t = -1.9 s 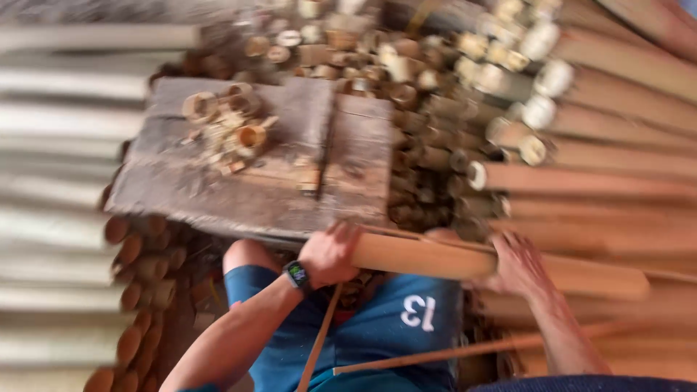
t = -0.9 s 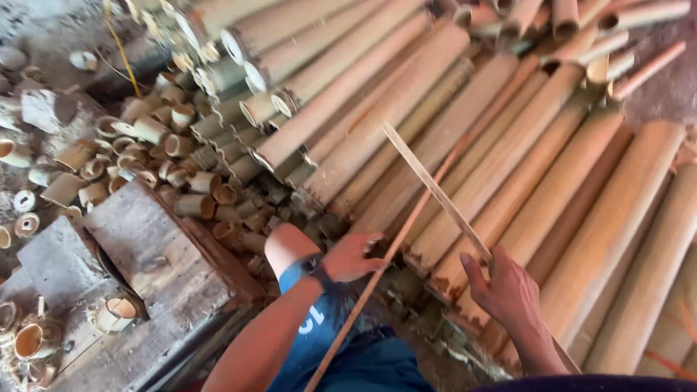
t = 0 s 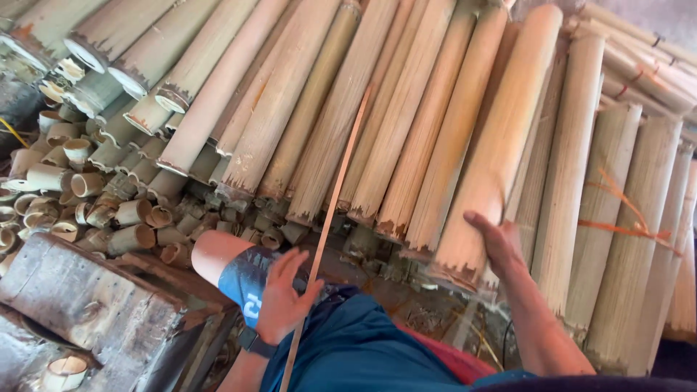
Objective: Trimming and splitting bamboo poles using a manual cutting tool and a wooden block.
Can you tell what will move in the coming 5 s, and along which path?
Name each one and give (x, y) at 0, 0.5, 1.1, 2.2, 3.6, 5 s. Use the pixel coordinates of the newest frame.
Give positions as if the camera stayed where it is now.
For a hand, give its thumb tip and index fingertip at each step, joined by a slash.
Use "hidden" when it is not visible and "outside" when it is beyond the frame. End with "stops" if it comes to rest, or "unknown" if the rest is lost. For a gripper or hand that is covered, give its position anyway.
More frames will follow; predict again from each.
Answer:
pale yellowish bamboo pole: (568, 174) (568, 174) (579, 159) (278, 255) (306, 233) (301, 240)
thick yellow-tan bamboo pole: (501, 147) (524, 146) stops
orange-tan bamboo strip: (499, 234) (532, 193) (604, 226) (404, 302) (421, 316) (289, 250)
left hand: (319, 287)/(307, 256) (311, 275)/(304, 253) (307, 281)/(296, 257) outside/(190, 378) outside (241, 365)/(229, 344)
right hand: (463, 219)/(479, 227) (522, 212)/(535, 236) (558, 233)/(560, 235) (338, 321)/(322, 307) (412, 359)/(391, 338) (301, 253)/(290, 240)

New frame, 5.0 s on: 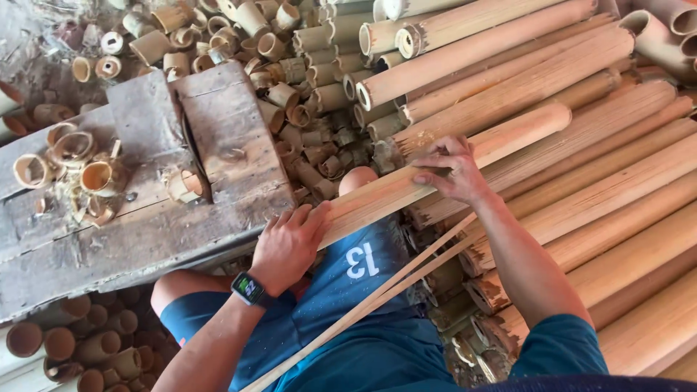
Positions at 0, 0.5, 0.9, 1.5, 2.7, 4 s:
pale yellowish bamboo pole: (436, 174) (414, 172) (392, 144) (363, 115) (351, 112) (382, 181)
orange-tan bamboo strip: (425, 174) (397, 169) (378, 136) (345, 107) hidden (367, 175)
left hand: (326, 229)/(329, 206) (298, 243)/(278, 179) (193, 195)/(176, 147) (300, 176)/(275, 138) (292, 159)/(262, 120) (250, 232)/(211, 210)
right hand: (417, 184)/(417, 166) (428, 183)/(416, 146) (403, 169)/(386, 125) (369, 141)/(347, 97) (365, 135)/(362, 91) (385, 181)/(390, 154)

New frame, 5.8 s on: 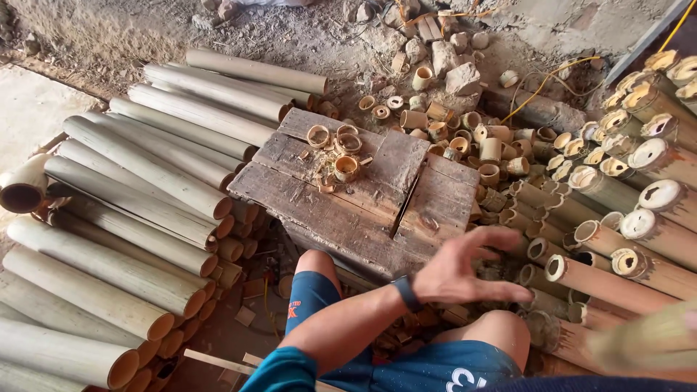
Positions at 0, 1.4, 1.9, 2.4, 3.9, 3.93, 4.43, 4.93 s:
pale yellowish bamboo pole: hidden (512, 269) (506, 255) (500, 249) (378, 129) (342, 138) (192, 127) (169, 127)
short pale bamboo cylinder offcut: hidden hidden hidden hidden (348, 197) (348, 197) (348, 197) (370, 206)
left hand: (513, 297)/(511, 231) (453, 272)/(460, 235) (455, 270)/(455, 226) (452, 266)/(454, 224) (320, 264)/(308, 233) (317, 260)/(302, 231) (267, 152)/(244, 152) (364, 201)/(361, 194)

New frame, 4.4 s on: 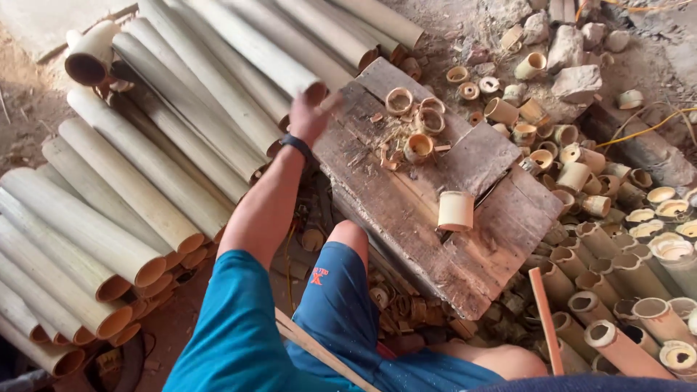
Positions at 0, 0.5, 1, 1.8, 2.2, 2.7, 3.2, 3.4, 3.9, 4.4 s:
pale yellowish bamboo pole: (261, 46) (234, 40) hidden hidden hidden hidden hidden hidden hidden hidden
pinkish bamboo pole: (634, 363) (634, 363) (634, 363) outside outside (547, 363) (475, 344) (477, 350) (491, 370) (509, 391)
orange-tan bamboo strip: hidden (527, 377) outside outside outside outside outside outside stops
thin bamboo strip: (327, 346) (327, 346) (327, 346) (327, 346) (327, 346) outside outside outside (468, 335) (484, 352)
long pale bamboo strip: (321, 353) (321, 353) (321, 353) (321, 353) (321, 353) outside outside outside stops
short pale bamboo cylinder offcut: (455, 210) (465, 220) outside hidden hidden hidden hidden hidden hidden hidden
left hand: (341, 102)/(313, 93) (433, 189)/(431, 178) (543, 247)/(549, 222) (608, 343)/(583, 333) (535, 356)/(515, 340) (416, 306)/(417, 292) (326, 266)/(342, 245) (328, 261)/(344, 245) (320, 247)/(328, 243) (353, 256)/(355, 254)

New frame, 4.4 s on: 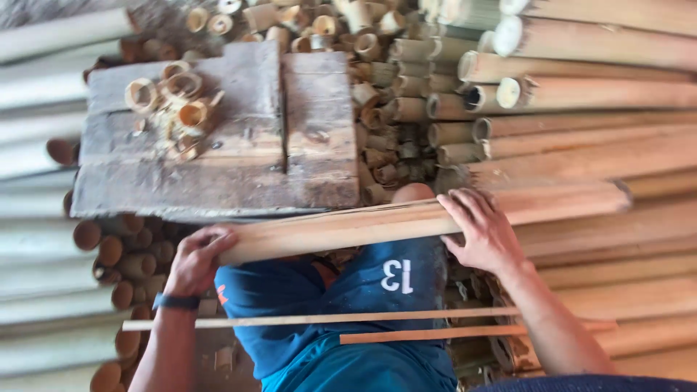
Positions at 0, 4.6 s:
pinkish bamboo pole: (419, 221) (405, 169)
thin bamboo strip: (376, 211) (352, 187)
left hand: (229, 237)/(232, 233) (250, 223)/(236, 223)

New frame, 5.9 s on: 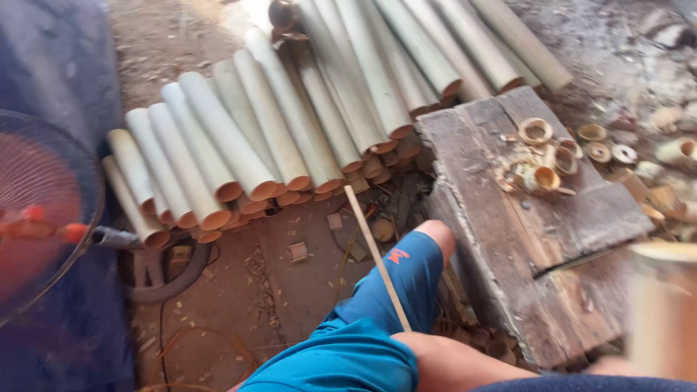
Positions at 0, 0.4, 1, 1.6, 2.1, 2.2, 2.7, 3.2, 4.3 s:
thin bamboo strip: hidden (610, 381) outside outside hidden hidden hidden hidden outside

